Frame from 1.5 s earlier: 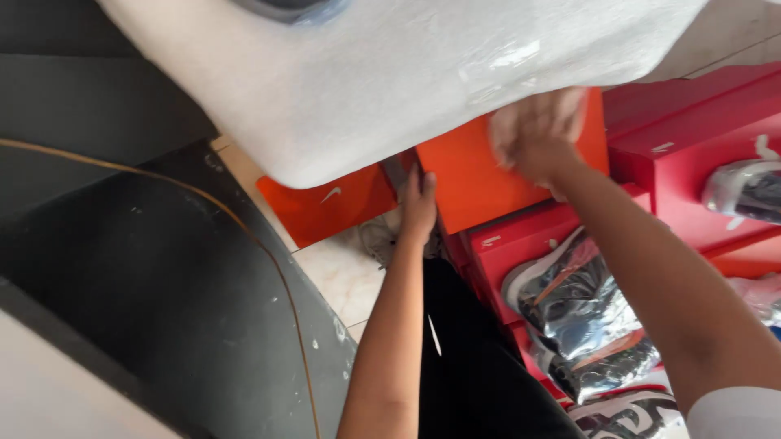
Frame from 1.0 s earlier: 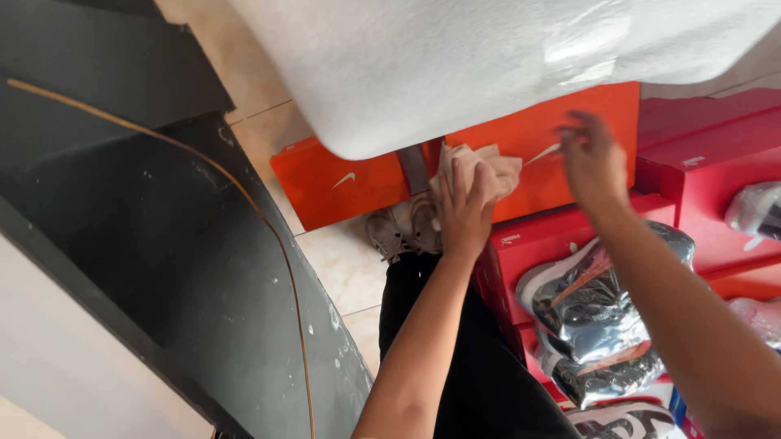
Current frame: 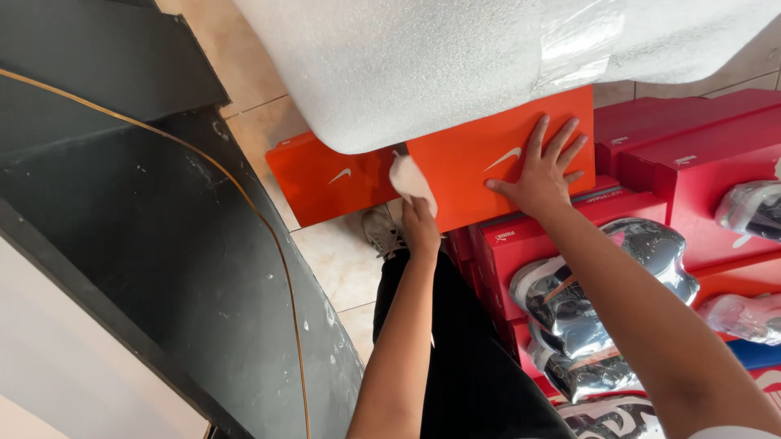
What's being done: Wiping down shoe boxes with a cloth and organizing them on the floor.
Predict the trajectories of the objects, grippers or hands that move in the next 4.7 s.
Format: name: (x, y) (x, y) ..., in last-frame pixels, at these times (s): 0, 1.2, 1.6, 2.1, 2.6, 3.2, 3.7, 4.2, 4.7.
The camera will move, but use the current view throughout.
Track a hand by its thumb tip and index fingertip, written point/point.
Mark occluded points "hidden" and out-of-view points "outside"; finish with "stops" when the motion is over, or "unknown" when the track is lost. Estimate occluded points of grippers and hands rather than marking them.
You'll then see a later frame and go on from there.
beige cleaning cloth: (411, 180) (541, 120) (557, 118) (560, 134) (526, 172) (566, 138) (603, 179) (491, 268) (507, 268)
orange Nike shoe box: (503, 161) (500, 161) (503, 161) (506, 159) (503, 164) (505, 159) (533, 220) (525, 213) (528, 209)
left hand: (416, 198)/(409, 187) (439, 147)/(402, 132) (438, 146)/(405, 132) (439, 150)/(407, 136) (431, 145)/(406, 131) (433, 146)/(408, 131) (469, 283)/(469, 280) (464, 273)/(438, 248) (466, 278)/(440, 249)
right hand: (480, 187)/(548, 120) (574, 110)/(611, 98) (587, 91)/(601, 90) (587, 133)/(590, 118) (529, 196)/(501, 178) (587, 157)/(582, 121) (648, 195)/(645, 155) (497, 287)/(482, 288) (521, 288)/(505, 284)

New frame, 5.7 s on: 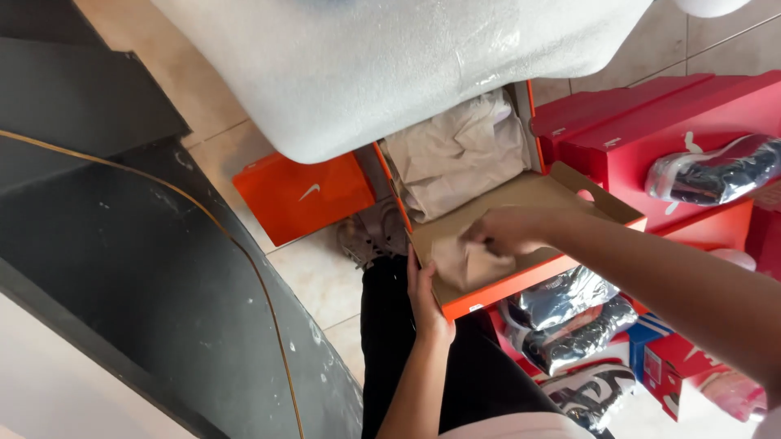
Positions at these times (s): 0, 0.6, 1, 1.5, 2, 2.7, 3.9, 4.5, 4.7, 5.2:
beige cleaning cloth: (466, 260) (527, 171) (484, 185) (351, 237) (342, 219) (344, 220) outside outside outside outside
orange Nike shoe box: (488, 193) (464, 161) (419, 179) (293, 219) (295, 209) (302, 215) (336, 208) stops
left hand: (431, 261)/(409, 239) (400, 185)/(394, 205) (334, 196)/(333, 201) (223, 233)/(233, 231) (243, 215)/(247, 219) (241, 223)/(244, 229) (516, 381)/(511, 371) (476, 379)/(466, 365) (488, 380)/(477, 365) (500, 386)/(494, 374)
right hand: (493, 241)/(479, 243) (520, 130)/(540, 119) (463, 150)/(478, 148) (338, 204)/(362, 189) (349, 186)/(360, 179) (349, 190)/(362, 176) outside outside outside outside

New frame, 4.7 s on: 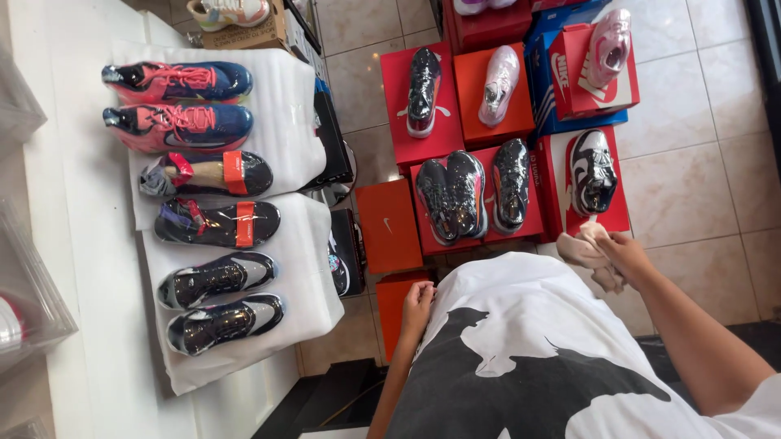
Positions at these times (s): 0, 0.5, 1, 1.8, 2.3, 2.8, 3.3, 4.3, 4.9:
beige cleaning cloth: (587, 252) (582, 265) (543, 244) (554, 233) (505, 216) (464, 228) (465, 234) (461, 232) (415, 241)
pair of plastic-wrapped black sneakers: (451, 196) (451, 196) (451, 196) (451, 196) (451, 196) (452, 195) (447, 198) (451, 200) (387, 190)
left hand: (430, 287)/(433, 285) (432, 283)/(436, 280) (442, 271)/(446, 269) (444, 260)/(445, 259) (435, 256)/(435, 257) (438, 206)/(422, 213) (435, 202)/(419, 212) (436, 210)/(418, 215) (349, 215)/(334, 215)
right hand: (598, 240)/(596, 247) (593, 250)/(592, 254) (553, 236)/(553, 236) (570, 223)/(566, 222) (508, 196)/(508, 195) (462, 201)/(477, 198) (469, 211)/(480, 207) (463, 208)/(472, 206) (404, 221)/(406, 200)

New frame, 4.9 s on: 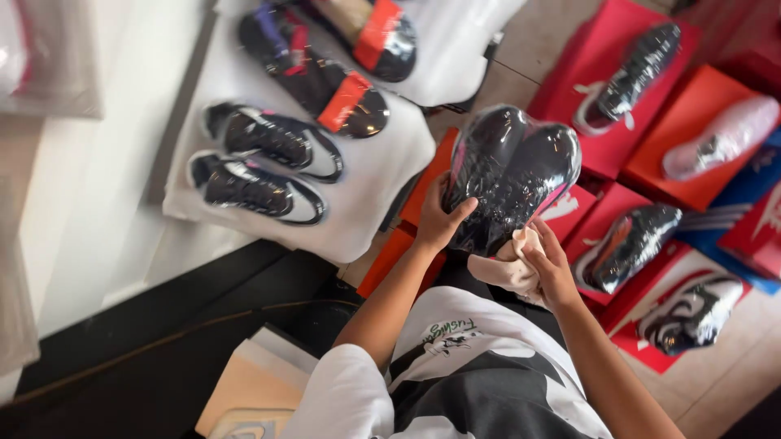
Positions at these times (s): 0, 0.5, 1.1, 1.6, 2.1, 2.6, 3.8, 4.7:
beige cleaning cloth: (512, 268) (349, 108) (434, 139) (478, 180) (471, 161) (472, 167) (567, 209) (494, 253)
orange Nike shoe box: (427, 183) (427, 183) (427, 183) (427, 183) (450, 188) (450, 194) (534, 241) (539, 224)
pair of plastic-wrapped black sneakers: (510, 177) (267, 44) (312, 84) (334, 115) stops
left hand: (479, 199)/(449, 172) (287, 94)/(262, 104) (319, 113)/(283, 109) (433, 237)/(423, 232) (433, 215)/(412, 226) (417, 216)/(414, 222) (493, 279)/(481, 278) (477, 270)/(460, 269)
right hand: (522, 244)/(534, 216) (333, 84)/(326, 50) (448, 109)/(437, 99) (469, 179)/(478, 165) (460, 147)/(468, 140) (453, 163)/(462, 159) (562, 201)/(589, 169) (497, 252)/(483, 236)

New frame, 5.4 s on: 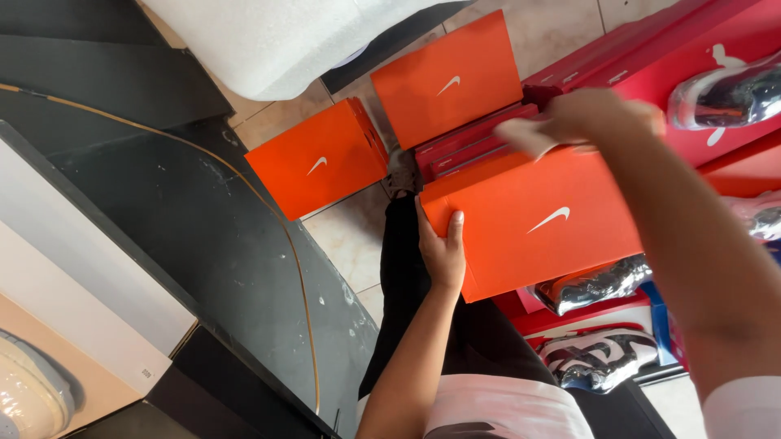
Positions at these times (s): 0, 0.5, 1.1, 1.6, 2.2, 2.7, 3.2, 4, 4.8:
beige cleaning cloth: (537, 134) (504, 147) (572, 163) (643, 124) (632, 174) (591, 134) (706, 216) (530, 293) (583, 188)
orange Nike shoe box: (543, 219) (546, 208) (553, 203) (562, 208) (568, 204) (564, 205) (599, 206) (613, 201) (610, 191)
left hand: (461, 213)/(418, 198) (462, 212)/(411, 197) (445, 211)/(422, 190) (451, 211)/(423, 192) (451, 209)/(425, 189) (447, 208)/(421, 188) (565, 173)/(548, 132) (570, 165)/(548, 129) (551, 151)/(552, 128)
right hand: (494, 135)/(544, 148) (491, 139)/(514, 148) (561, 175)/(585, 142) (621, 145)/(660, 116) (601, 196)/(638, 177) (585, 168)/(605, 141) (667, 220)/(683, 212) (539, 281)/(532, 281) (567, 227)/(581, 199)

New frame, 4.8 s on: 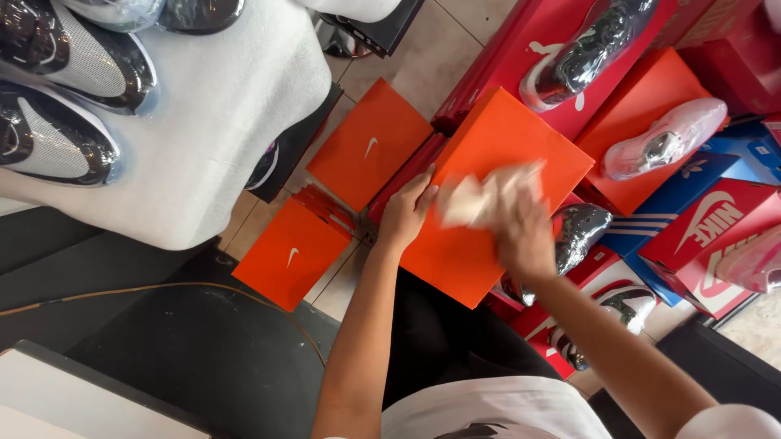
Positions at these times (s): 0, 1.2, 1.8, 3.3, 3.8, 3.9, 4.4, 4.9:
beige cleaning cloth: (488, 198) (621, 265) (618, 264) (657, 264) (586, 222) (604, 215) (584, 214) (566, 234)
orange Nike shoe box: (488, 201) (562, 260) (506, 247) (509, 238) (516, 244) (520, 240) (523, 249) (527, 252)
left hand: (439, 186)/(436, 166) (609, 322)/(623, 274) (611, 294)/(643, 275) (642, 295)/(679, 276) (573, 252)/(602, 228) (598, 239)/(620, 212) (588, 224)/(610, 196) (547, 249)/(582, 240)
right hand: (493, 233)/(490, 207) (556, 382)/(615, 328) (532, 372)/(568, 333) (538, 369)/(570, 327) (544, 379)/(580, 332) (542, 375)/(579, 331) (545, 387)/(592, 341) (545, 384)/(597, 344)

